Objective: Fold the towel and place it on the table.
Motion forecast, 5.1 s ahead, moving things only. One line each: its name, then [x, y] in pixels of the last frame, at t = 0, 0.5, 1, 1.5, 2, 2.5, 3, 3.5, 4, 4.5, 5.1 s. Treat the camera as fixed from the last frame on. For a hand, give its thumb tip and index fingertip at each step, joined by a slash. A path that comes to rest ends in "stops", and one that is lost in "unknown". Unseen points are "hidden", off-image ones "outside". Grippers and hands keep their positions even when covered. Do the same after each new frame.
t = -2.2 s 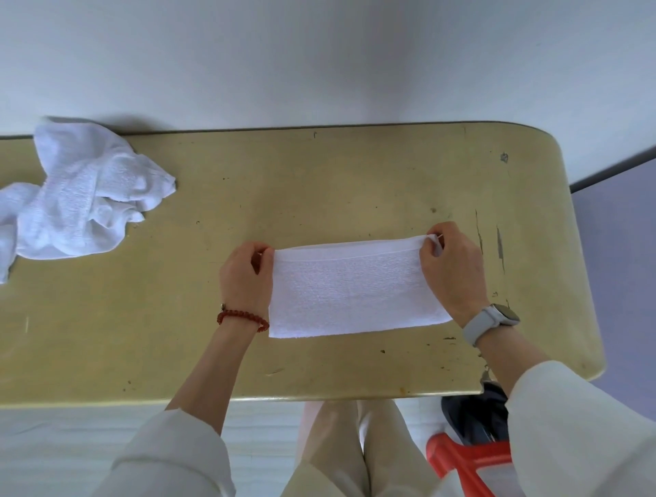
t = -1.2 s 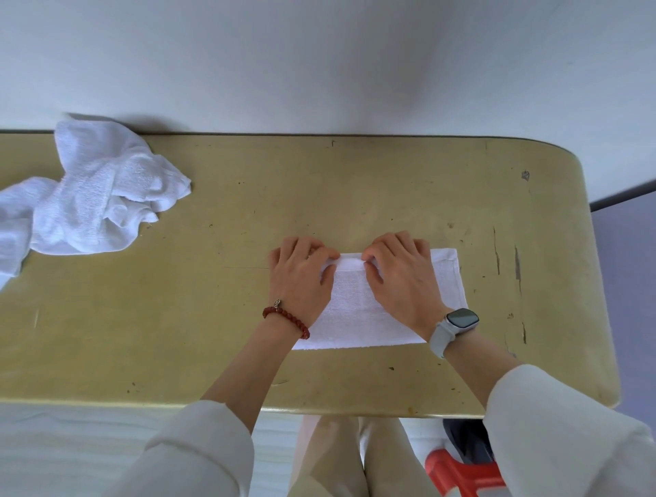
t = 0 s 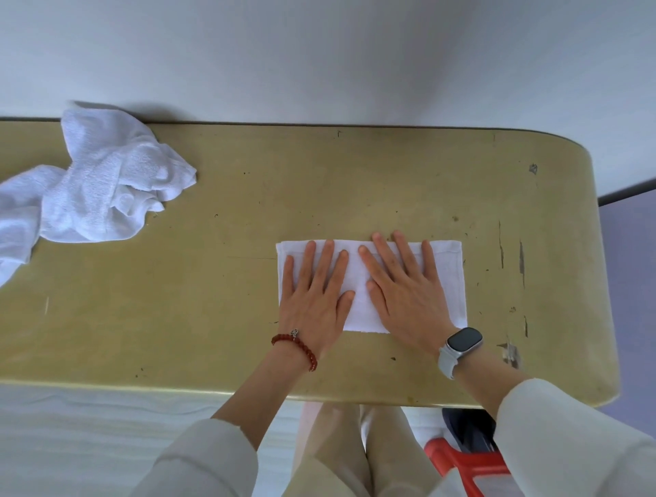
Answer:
small white towel with printed logo: [371, 286] [371, 285] [370, 284] [373, 283] [371, 282] [369, 282] [369, 281] [361, 279] [364, 277] [364, 278] [312, 262]
left hand: [347, 284]/[335, 254] [286, 247]/[280, 244] [276, 235]/[275, 238] [278, 258]/[279, 243] [279, 244]/[278, 232] [283, 243]/[285, 241] [284, 239]/[286, 237] [271, 230]/[275, 229] [273, 249]/[276, 230] [319, 252]/[296, 231] [359, 328]/[341, 292]
right hand: [372, 278]/[367, 247] [372, 262]/[363, 237] [344, 279]/[337, 250] [353, 278]/[349, 245] [338, 263]/[332, 235] [333, 259]/[322, 232] [332, 259]/[318, 236] [330, 255]/[319, 236] [337, 262]/[332, 233] [385, 251]/[382, 225] [397, 290]/[389, 278]

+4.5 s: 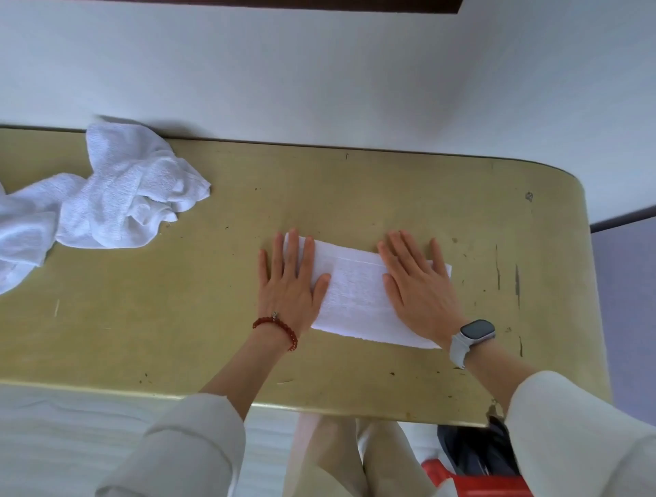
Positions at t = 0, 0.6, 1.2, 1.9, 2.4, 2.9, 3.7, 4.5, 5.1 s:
small white towel with printed logo: [366, 294] [317, 276] [315, 275] [316, 280] [314, 280] [320, 286] [326, 275] [316, 262] [314, 263]
left hand: [324, 267]/[302, 246] [360, 343]/[343, 306] [357, 344]/[344, 309] [306, 369]/[306, 336] [320, 371]/[312, 357] [314, 352]/[326, 324] [282, 252]/[291, 271] [265, 231]/[266, 246] [300, 263]/[284, 237]
right hand: [388, 269]/[385, 243] [398, 307]/[390, 294] [399, 292]/[392, 295] [382, 330]/[378, 331] [387, 330]/[382, 335] [393, 332]/[385, 335] [360, 241]/[347, 229] [340, 207]/[338, 212] [321, 252]/[321, 227]

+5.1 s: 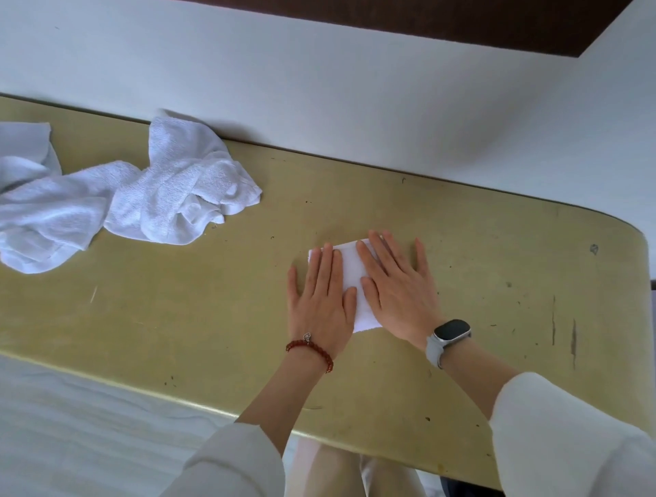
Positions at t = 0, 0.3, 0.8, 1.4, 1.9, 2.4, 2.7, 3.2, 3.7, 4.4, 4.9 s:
small white towel with printed logo: [356, 287] [357, 286] [358, 285] [149, 337] hidden hidden hidden hidden hidden hidden outside
left hand: [342, 285]/[328, 255] [342, 285]/[330, 255] [315, 276]/[311, 276] [85, 397]/[75, 378] unknown
right hand: [366, 277]/[366, 249] [370, 277]/[365, 246] [394, 264]/[399, 269] [175, 309]/[163, 267] unknown

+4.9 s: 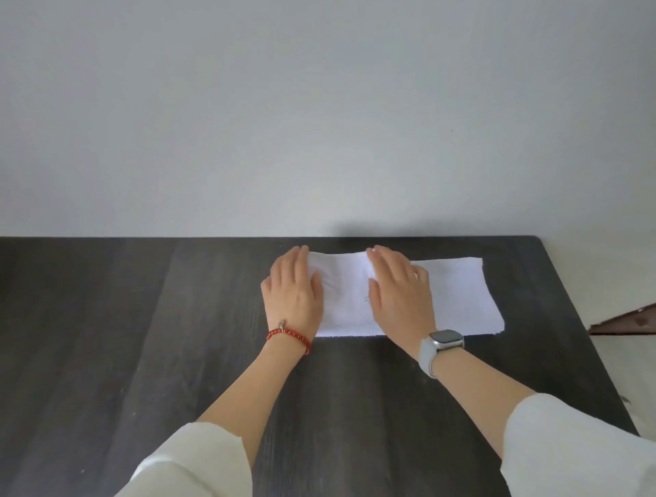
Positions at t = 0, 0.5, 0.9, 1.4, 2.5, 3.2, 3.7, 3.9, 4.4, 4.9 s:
left hand: [313, 272]/[304, 251] [404, 243]/[394, 202] unknown
right hand: [374, 277]/[373, 253] [483, 263]/[466, 238] unknown

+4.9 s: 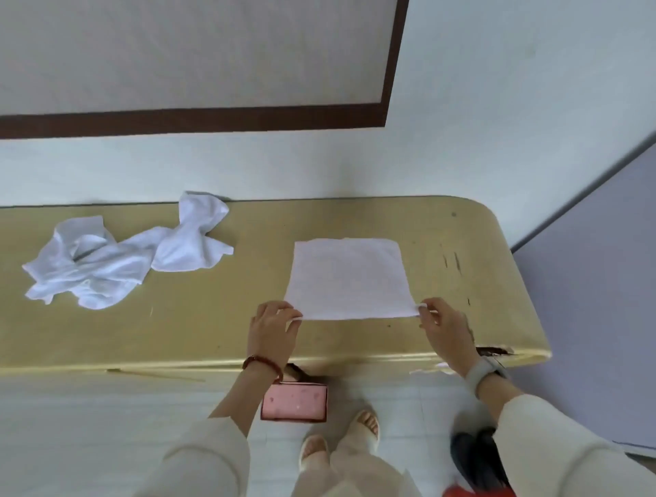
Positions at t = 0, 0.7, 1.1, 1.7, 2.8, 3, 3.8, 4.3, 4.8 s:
small white towel with tag: [350, 280] [350, 296] [350, 294] [350, 291] [345, 291] [346, 293] [314, 282] stops
left hand: [297, 318]/[300, 319] [295, 278]/[298, 284] [298, 268]/[296, 272] [298, 264]/[288, 266] [313, 260]/[316, 266] [313, 262]/[318, 265] [298, 276]/[295, 264] [323, 320]/[320, 307] [324, 327]/[327, 316]
right hand: [422, 307]/[418, 309] [410, 277]/[405, 278] [400, 266]/[397, 266] [394, 268]/[392, 255] [345, 262]/[344, 269] [346, 263]/[343, 265] [363, 292]/[356, 284] [361, 310]/[355, 308] [371, 305]/[357, 308]

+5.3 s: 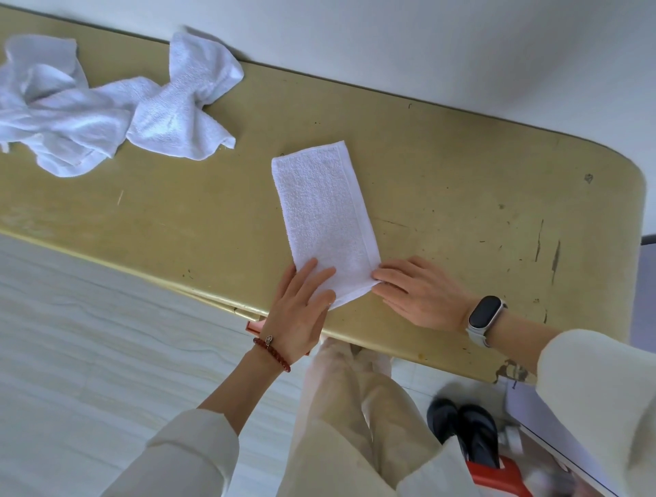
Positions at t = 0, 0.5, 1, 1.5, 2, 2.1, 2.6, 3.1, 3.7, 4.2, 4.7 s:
small white towel with tag: [326, 224] [327, 223] [329, 213] [324, 202] [331, 243] [329, 240] [328, 226] [323, 222] stops
left hand: [324, 298]/[328, 296] [339, 310]/[341, 290] [329, 258]/[333, 243] [318, 229]/[329, 222] [317, 296]/[315, 295] [314, 276]/[311, 274] [278, 194]/[285, 196] [278, 189]/[277, 199] [310, 227]/[292, 199] [275, 221]/[279, 221] [289, 220]/[279, 223]
right hand: [385, 284]/[379, 285] [394, 278]/[387, 283] [397, 237]/[394, 242] [386, 233]/[379, 225] [381, 280]/[371, 279] [375, 257]/[364, 253] [350, 178]/[351, 189] [349, 174]/[354, 182] [333, 219]/[329, 192] [366, 206]/[369, 207] [351, 208]/[352, 205]

